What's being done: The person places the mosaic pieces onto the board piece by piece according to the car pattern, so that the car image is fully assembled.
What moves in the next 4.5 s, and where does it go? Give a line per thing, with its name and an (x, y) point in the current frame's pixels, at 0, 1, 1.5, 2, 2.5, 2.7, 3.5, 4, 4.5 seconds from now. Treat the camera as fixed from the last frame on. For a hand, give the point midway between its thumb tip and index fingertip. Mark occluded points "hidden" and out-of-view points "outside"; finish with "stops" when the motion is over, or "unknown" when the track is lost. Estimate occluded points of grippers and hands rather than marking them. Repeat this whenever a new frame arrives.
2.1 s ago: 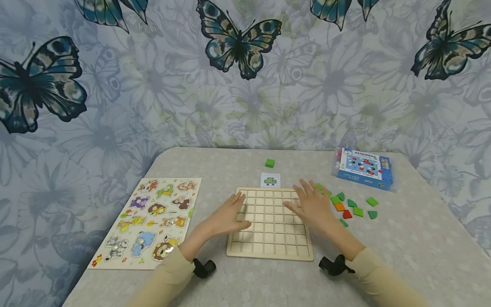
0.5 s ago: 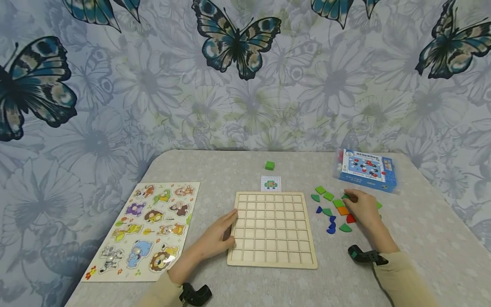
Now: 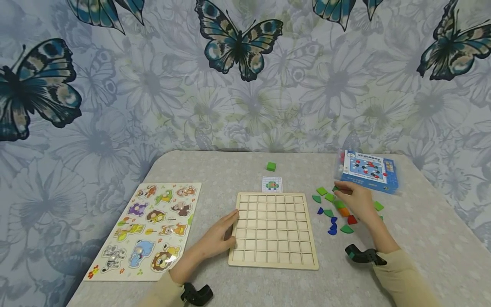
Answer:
dark green quarter-circle tile: (336, 188) (281, 207) (280, 214) stops
right hand: (328, 188) (273, 206) (271, 213) (270, 214) (274, 207) (284, 200) (326, 191) (325, 196) (325, 196)

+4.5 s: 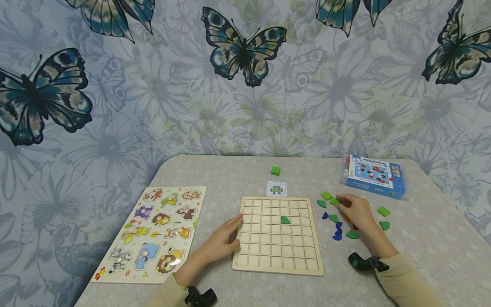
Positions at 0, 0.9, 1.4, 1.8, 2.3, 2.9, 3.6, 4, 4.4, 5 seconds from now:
light green square tile: (335, 201) (311, 195) (290, 203) (277, 211) (275, 218) stops
right hand: (330, 200) (307, 195) (286, 202) (273, 210) (270, 217) (269, 218) (281, 201) (309, 194) (315, 201) (314, 202)

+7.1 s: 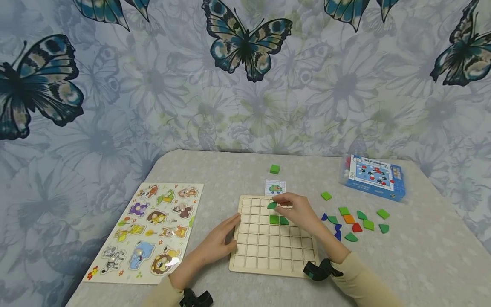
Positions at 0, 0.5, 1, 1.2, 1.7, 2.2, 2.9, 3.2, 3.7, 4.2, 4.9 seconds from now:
dark green quarter-circle tile: (272, 206) (266, 213) (266, 217) stops
right hand: (267, 205) (262, 211) (261, 216) (260, 217) (260, 218) (259, 219) (259, 216) (268, 208) (329, 198) (350, 212) (349, 205)

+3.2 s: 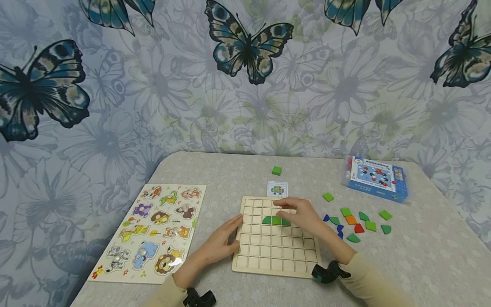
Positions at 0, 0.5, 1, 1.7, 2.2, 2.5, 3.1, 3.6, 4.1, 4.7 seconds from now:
dark green quarter-circle tile: (364, 216) (363, 215) (362, 213) (361, 213) (357, 211) (357, 211) (357, 212) (356, 211) (335, 200) (275, 209)
right hand: (270, 209) (331, 199) (352, 213) (351, 205) (353, 209) (352, 210) (351, 211) (350, 211) (329, 200) (270, 210)

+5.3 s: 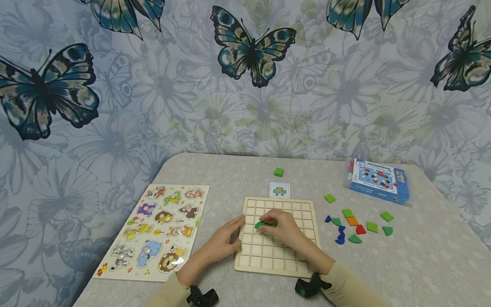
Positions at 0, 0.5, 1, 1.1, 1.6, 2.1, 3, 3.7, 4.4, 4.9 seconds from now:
light green square tile: (330, 198) (330, 198) (330, 198) (330, 198) (330, 198) (330, 198) (324, 193) (288, 208) (269, 222) (267, 228)
right hand: (253, 226) (251, 230) (251, 230) (251, 230) (278, 202) (323, 190) (317, 192) (281, 206) (263, 222) (259, 229)

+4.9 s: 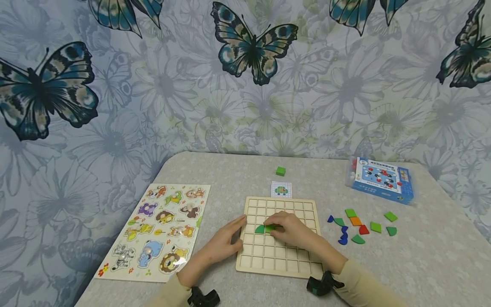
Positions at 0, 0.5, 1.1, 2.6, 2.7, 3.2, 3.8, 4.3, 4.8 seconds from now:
orange square tile: (355, 221) (355, 221) (355, 221) (356, 222) (356, 222) (356, 222) (354, 219) (328, 217) (298, 220)
right hand: (260, 229) (260, 230) (277, 218) (351, 222) (350, 221) (350, 222) (347, 219) (321, 217) (289, 220)

